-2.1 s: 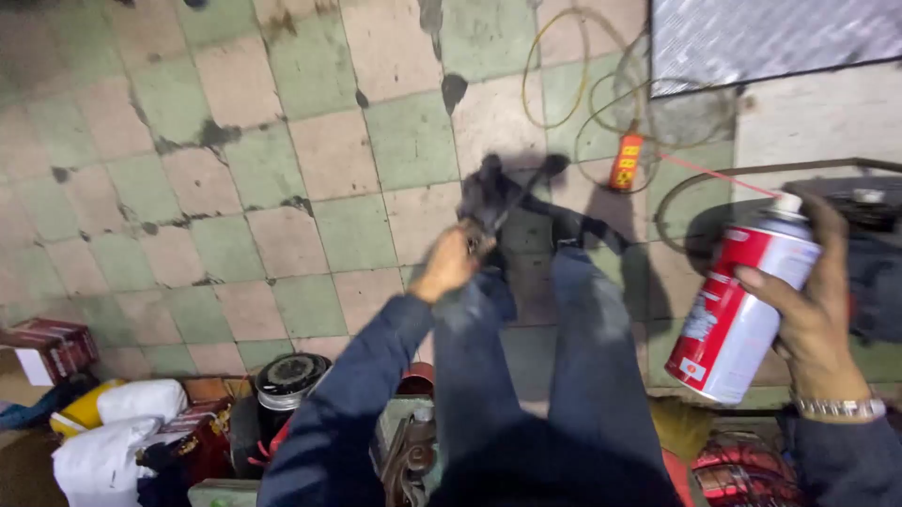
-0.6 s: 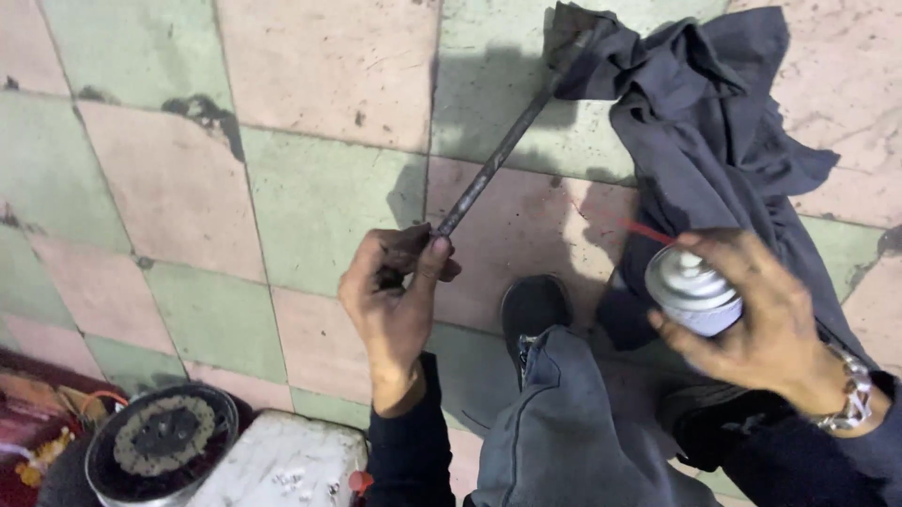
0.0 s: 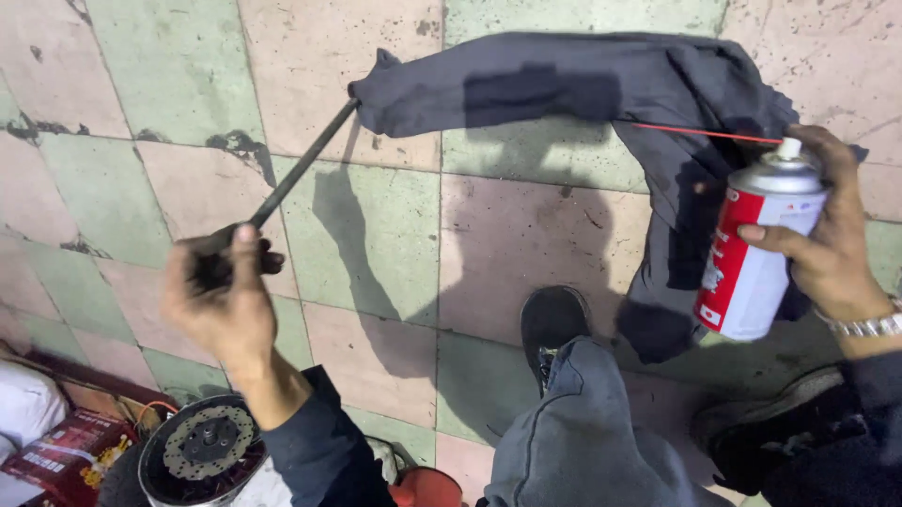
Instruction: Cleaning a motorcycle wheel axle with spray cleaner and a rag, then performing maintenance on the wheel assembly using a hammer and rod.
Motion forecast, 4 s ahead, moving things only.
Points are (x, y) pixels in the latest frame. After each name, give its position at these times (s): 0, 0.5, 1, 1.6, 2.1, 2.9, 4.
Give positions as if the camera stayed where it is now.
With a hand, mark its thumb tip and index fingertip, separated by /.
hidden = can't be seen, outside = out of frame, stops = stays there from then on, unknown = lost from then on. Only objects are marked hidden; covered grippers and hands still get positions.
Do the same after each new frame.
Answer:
metal wheel axle rod: (296, 172) (332, 179) (614, 131) (627, 111) (650, 92) stops
red and white spray cleaner can: (757, 246) (795, 271) (848, 304) (694, 301) (710, 282) (711, 278) (732, 277)
left hand: (243, 231)/(236, 244) (246, 256)/(239, 266) (522, 175)/(518, 165) (538, 151)/(529, 130) (567, 121)/(563, 93) (574, 120)/(576, 97) (575, 122)/(573, 99)

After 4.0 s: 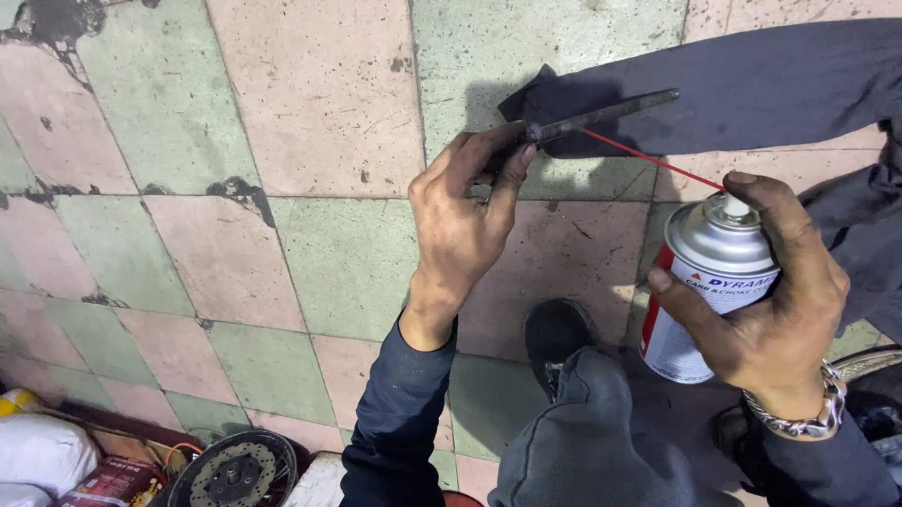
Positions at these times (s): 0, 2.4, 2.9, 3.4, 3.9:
red and white spray cleaner can: (705, 289) hidden hidden hidden (728, 295)
left hand: (527, 151)/(523, 130) (532, 165)/(513, 179) (530, 165)/(520, 165) (531, 162)/(526, 153) (539, 162)/(533, 157)

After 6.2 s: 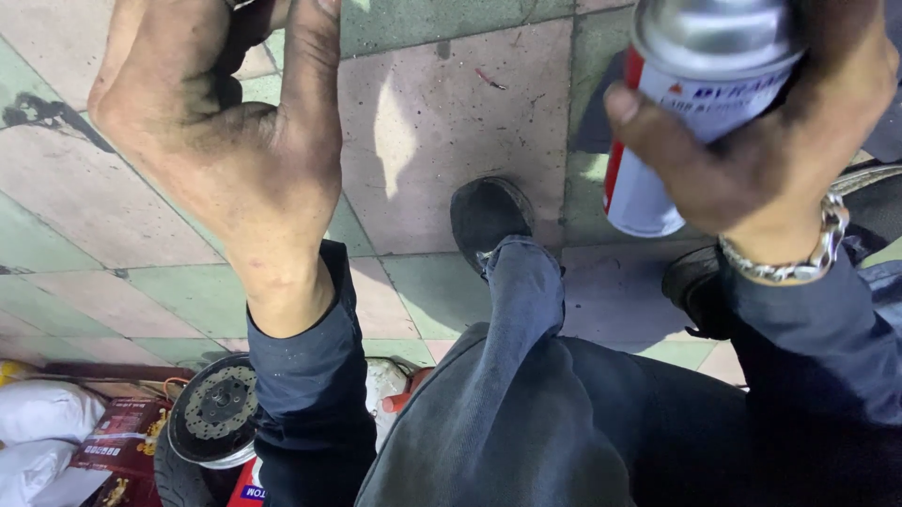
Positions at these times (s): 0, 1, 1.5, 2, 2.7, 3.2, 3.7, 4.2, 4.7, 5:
metal wheel axle rod: hidden (561, 19) outside outside outside (477, 5) outside outside outside (450, 34)
dark grey cloth rag: (885, 134) (885, 134) (885, 134) outside (872, 4) outside outside outside outside outside
left hand: outside (533, 191)/(510, 183) outside outside (537, 101)/(533, 65) (503, 20)/(506, 43) (500, 11)/(508, 16) outside outside outside
right hand: (618, 90)/outside (563, 160)/(554, 210) (632, 138)/(598, 187) (685, 96)/(653, 140) (561, 93)/(564, 134) (543, 124)/(566, 135) (571, 119)/(556, 185) (524, 117)/(546, 123) (528, 81)/(515, 141) (525, 142)/(529, 194)

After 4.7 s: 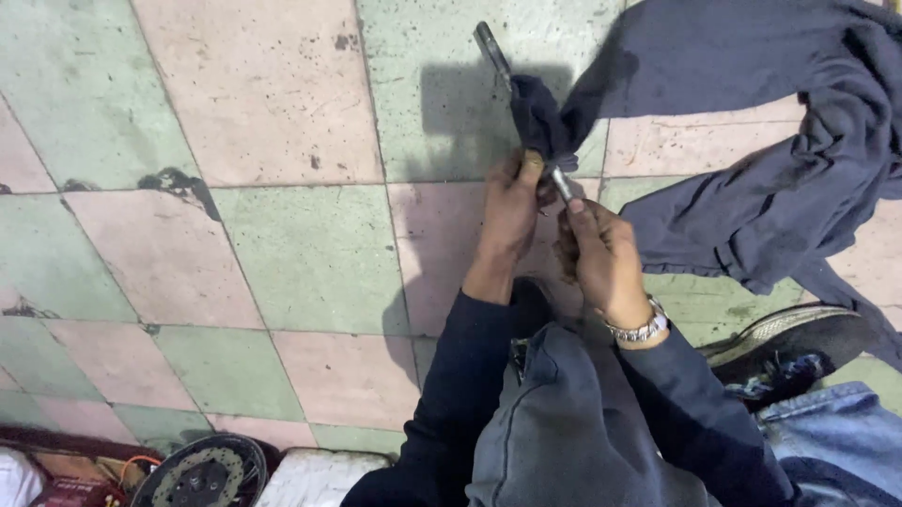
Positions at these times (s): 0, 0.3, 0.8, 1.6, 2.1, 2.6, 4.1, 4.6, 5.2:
metal wheel axle rod: (536, 130) (541, 172) (530, 165) (550, 144) (552, 172) (554, 170) (575, 138) (552, 146) (542, 110)
dark grey cloth rag: (817, 127) (807, 128) (821, 119) (826, 126) (850, 137) (847, 134) (817, 118) (828, 120) (807, 123)
left hand: (528, 142)/(539, 143) (487, 75)/(517, 89) (472, 79)/(506, 87) (540, 123)/(541, 114) (497, 79)/(518, 75) (477, 65)/(517, 78) (576, 181)/(572, 157) (521, 75)/(545, 89) (563, 146)/(572, 146)
right hand: (582, 205)/(570, 241) (582, 241)/(582, 276) (571, 251)/(574, 243) (567, 233)/(581, 242) (600, 254)/(604, 283) (599, 246)/(604, 266) (621, 229)/(616, 246) (580, 228)/(589, 237) (554, 220)/(575, 216)

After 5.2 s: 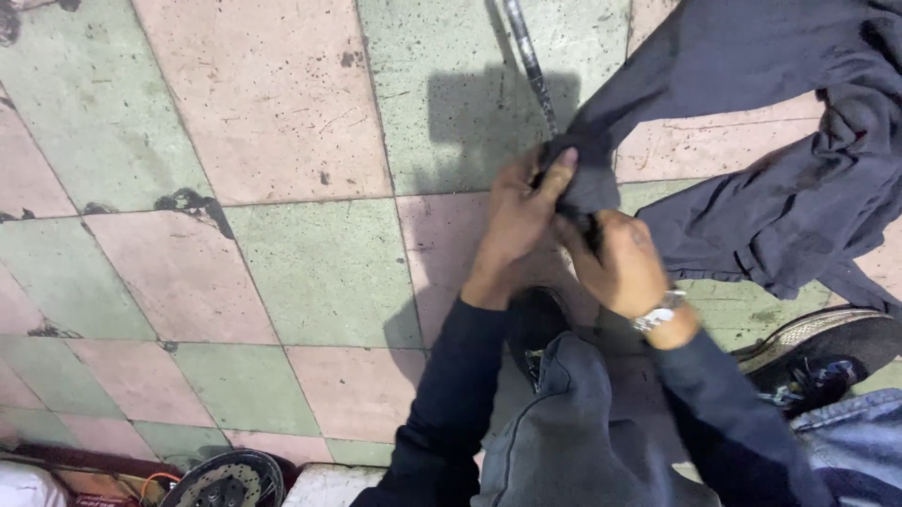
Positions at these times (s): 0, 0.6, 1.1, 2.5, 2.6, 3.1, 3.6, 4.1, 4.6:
metal wheel axle rod: (550, 120) (594, 210) (622, 234) (392, 189) (391, 194) (405, 195) (382, 183) (382, 177) (385, 173)
red and white spray cleaner can: hidden hidden hidden (740, 15) (735, 70) (695, 213) (568, 293) (496, 304) (483, 303)
dark grey cloth rag: (832, 127) (809, 110) (796, 125) (640, 175) stops
left hand: (572, 155)/(582, 154) (533, 240)/(551, 209) (541, 235)/(551, 259) (352, 266)/(362, 264) (347, 268)/(357, 268) (366, 278)/(357, 260) (335, 251)/(315, 236) (328, 242)/(313, 229) (333, 239)/(319, 229)
right hand: (566, 229)/(588, 224) (648, 224)/(656, 223) (678, 200)/(710, 208) (720, 45)/(793, 6) (709, 114)/(820, 36) (667, 245)/(783, 123) (541, 308)/(566, 217) (463, 319)/(467, 241) (449, 317)/(451, 237)

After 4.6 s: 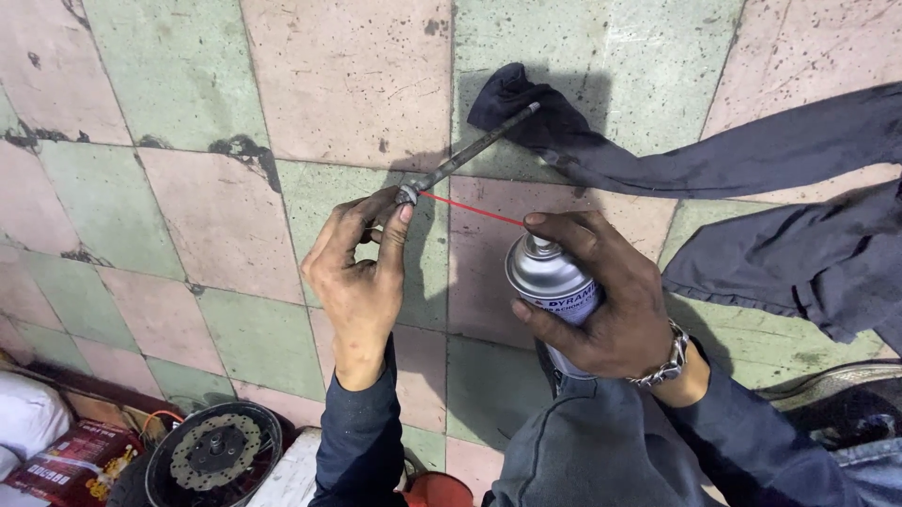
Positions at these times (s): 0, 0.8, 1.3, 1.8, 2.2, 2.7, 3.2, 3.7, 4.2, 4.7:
metal wheel axle rod: (471, 149) (475, 151) (507, 129) (528, 115) (529, 114) (527, 115) (525, 119) (516, 124) (493, 120) (490, 122)
red and white spray cleaner can: (560, 296) (579, 294) (643, 282) (669, 261) (673, 261) (665, 245) (648, 232) (637, 222) (657, 247) (670, 256)
left hand: (406, 208)/(395, 195) (421, 209)/(405, 194) (477, 167)/(458, 140) (519, 128)/(503, 104) (521, 128)/(508, 101) (519, 129)/(507, 101) (524, 133)/(507, 109) (527, 126)/(486, 123) (526, 101)/(477, 131) (531, 84)/(472, 136)
right hand: (519, 305)/(537, 224) (538, 314)/(560, 235) (580, 306)/(613, 220) (596, 290)/(624, 187) (600, 286)/(635, 181) (612, 265)/(632, 171) (593, 243)/(620, 164) (585, 226)/(605, 145) (595, 269)/(637, 187) (604, 277)/(642, 195)

